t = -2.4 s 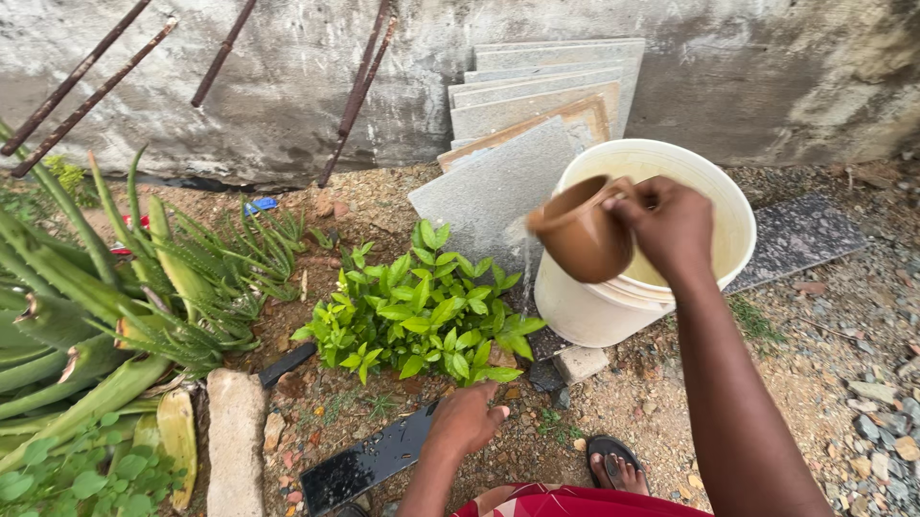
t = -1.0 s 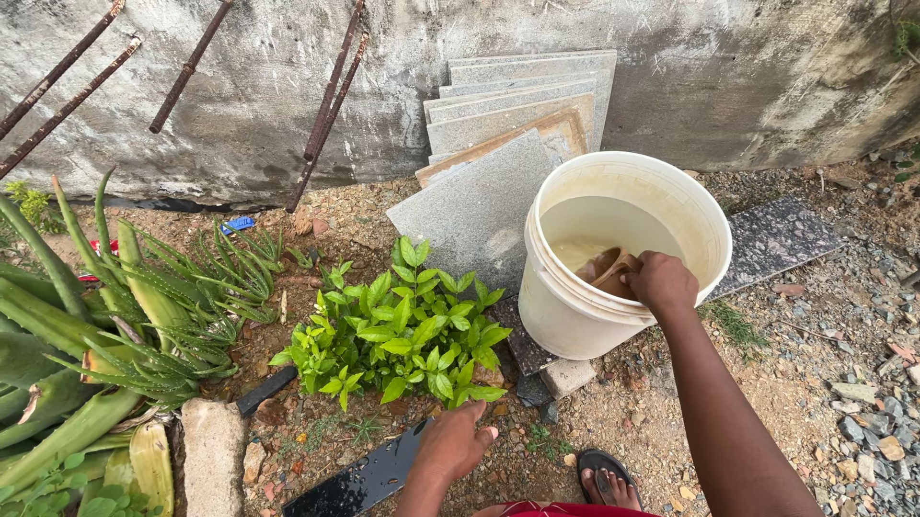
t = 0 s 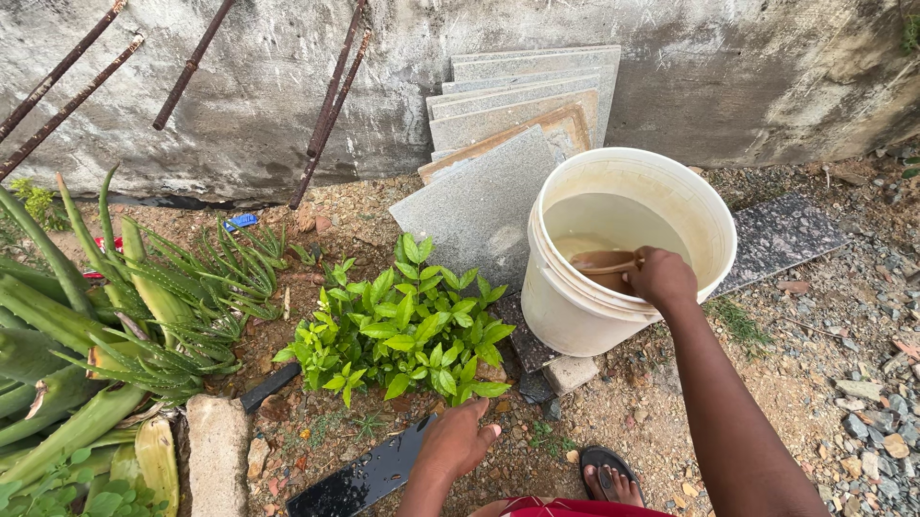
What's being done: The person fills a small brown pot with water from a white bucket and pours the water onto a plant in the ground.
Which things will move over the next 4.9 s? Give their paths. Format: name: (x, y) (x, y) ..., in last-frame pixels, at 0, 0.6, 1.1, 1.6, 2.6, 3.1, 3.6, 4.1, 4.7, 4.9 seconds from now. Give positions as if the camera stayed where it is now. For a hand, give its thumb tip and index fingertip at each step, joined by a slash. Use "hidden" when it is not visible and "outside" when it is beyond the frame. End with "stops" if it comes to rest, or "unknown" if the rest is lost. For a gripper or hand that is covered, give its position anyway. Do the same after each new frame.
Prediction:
small brown pot: (605, 271) (639, 256) (630, 211) (520, 245) (468, 277) (464, 278) stops
right hand: (625, 274)/(635, 260) (666, 233)/(678, 222) (677, 186)/(692, 171) (561, 217)/(568, 197) (490, 250)/(497, 228) (487, 251)/(494, 228) stops

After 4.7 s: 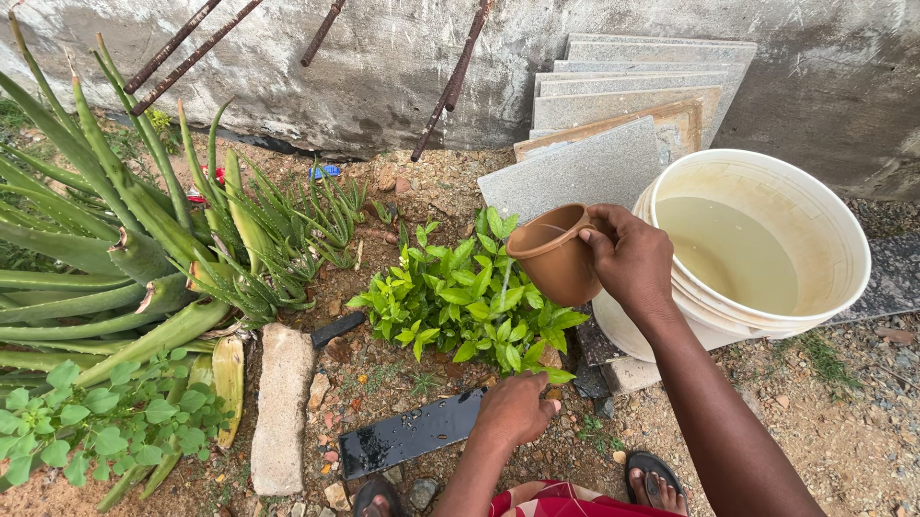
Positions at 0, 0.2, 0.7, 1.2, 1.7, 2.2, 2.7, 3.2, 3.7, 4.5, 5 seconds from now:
small brown pot: (555, 254) (554, 255) (554, 253) (556, 251) (560, 251) (565, 250) stops

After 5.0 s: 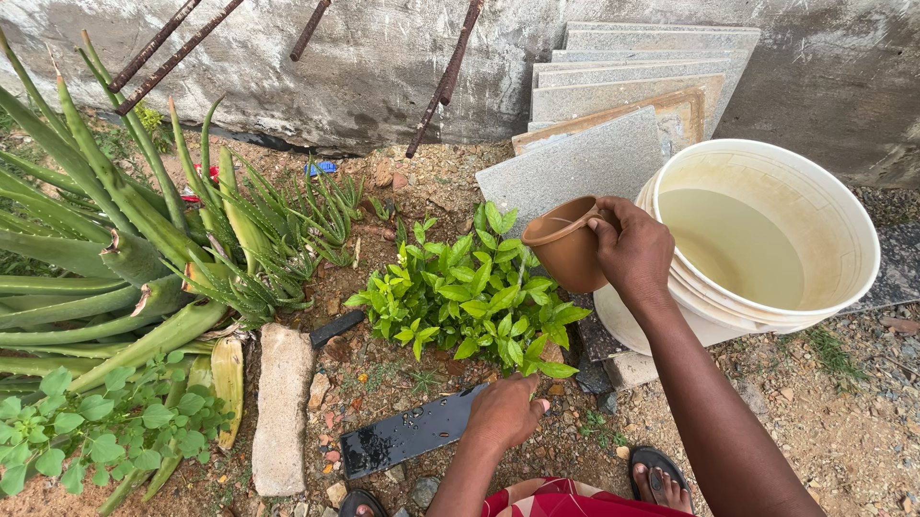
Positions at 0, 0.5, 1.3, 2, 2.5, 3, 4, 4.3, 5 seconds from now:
small brown pot: (568, 244) (567, 244) (560, 247) (552, 249) (549, 251) (547, 250) (546, 250) stops
right hand: (593, 220)/(600, 202) (590, 221)/(598, 203) (582, 224)/(592, 204) (573, 227)/(582, 209) (568, 228)/(578, 207) (568, 228)/(578, 208) (566, 227)/(575, 207) (562, 230)/(570, 212) (558, 231)/(567, 212)

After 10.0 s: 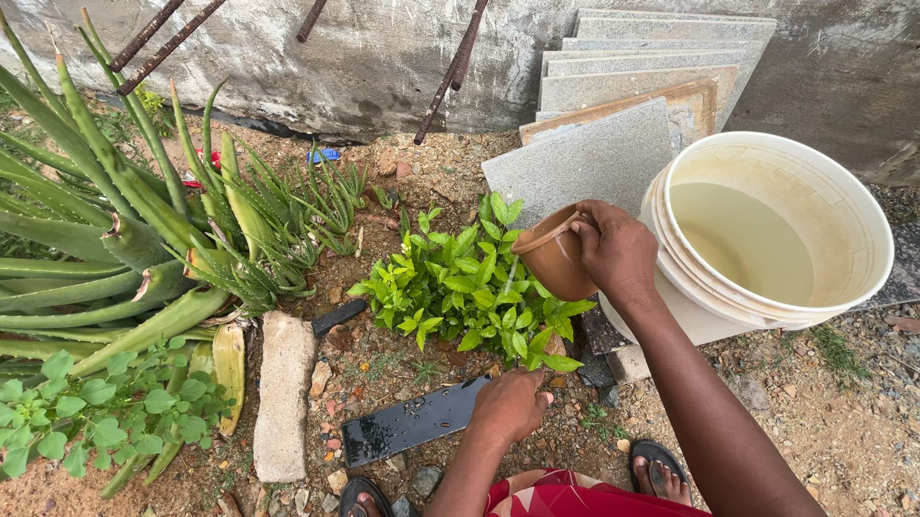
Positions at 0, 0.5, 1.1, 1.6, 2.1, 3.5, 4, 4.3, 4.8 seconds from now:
small brown pot: (556, 253) (556, 253) (554, 254) (553, 253) (554, 253) (543, 259) stops
right hand: (574, 222)/(581, 207) (574, 221)/(581, 206) (571, 223)/(578, 208) (571, 221)/(578, 206) (572, 222)/(578, 207) (559, 229)/(561, 211) stops

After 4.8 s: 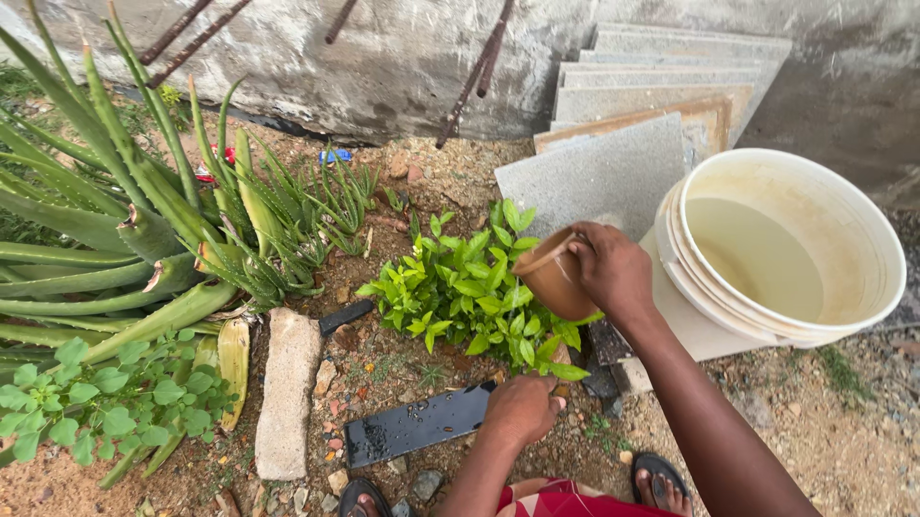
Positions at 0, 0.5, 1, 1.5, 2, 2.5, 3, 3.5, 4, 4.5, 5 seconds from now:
small brown pot: (558, 274) (562, 264) (529, 254) (498, 242) (451, 216) (436, 197) (536, 197) (778, 236) (741, 278) (738, 267) (723, 269)
left hand: (559, 403)/(552, 383) (574, 401)/(560, 400) (581, 392)/(571, 381) (593, 364)/(582, 356) (590, 362)/(578, 352) (581, 366)/(570, 353) (572, 364)/(559, 344) (555, 393)/(544, 368) (556, 408)/(547, 381) stops
right hand: (574, 242)/(576, 227) (578, 226)/(581, 211) (543, 211)/(548, 196) (504, 199)/(509, 186) (448, 166)/(452, 155) (434, 142)/(436, 131) (550, 144)/(551, 126) (843, 212)/(854, 195) (758, 271)/(763, 256) (741, 279)/(746, 259) (745, 276)/(738, 263)

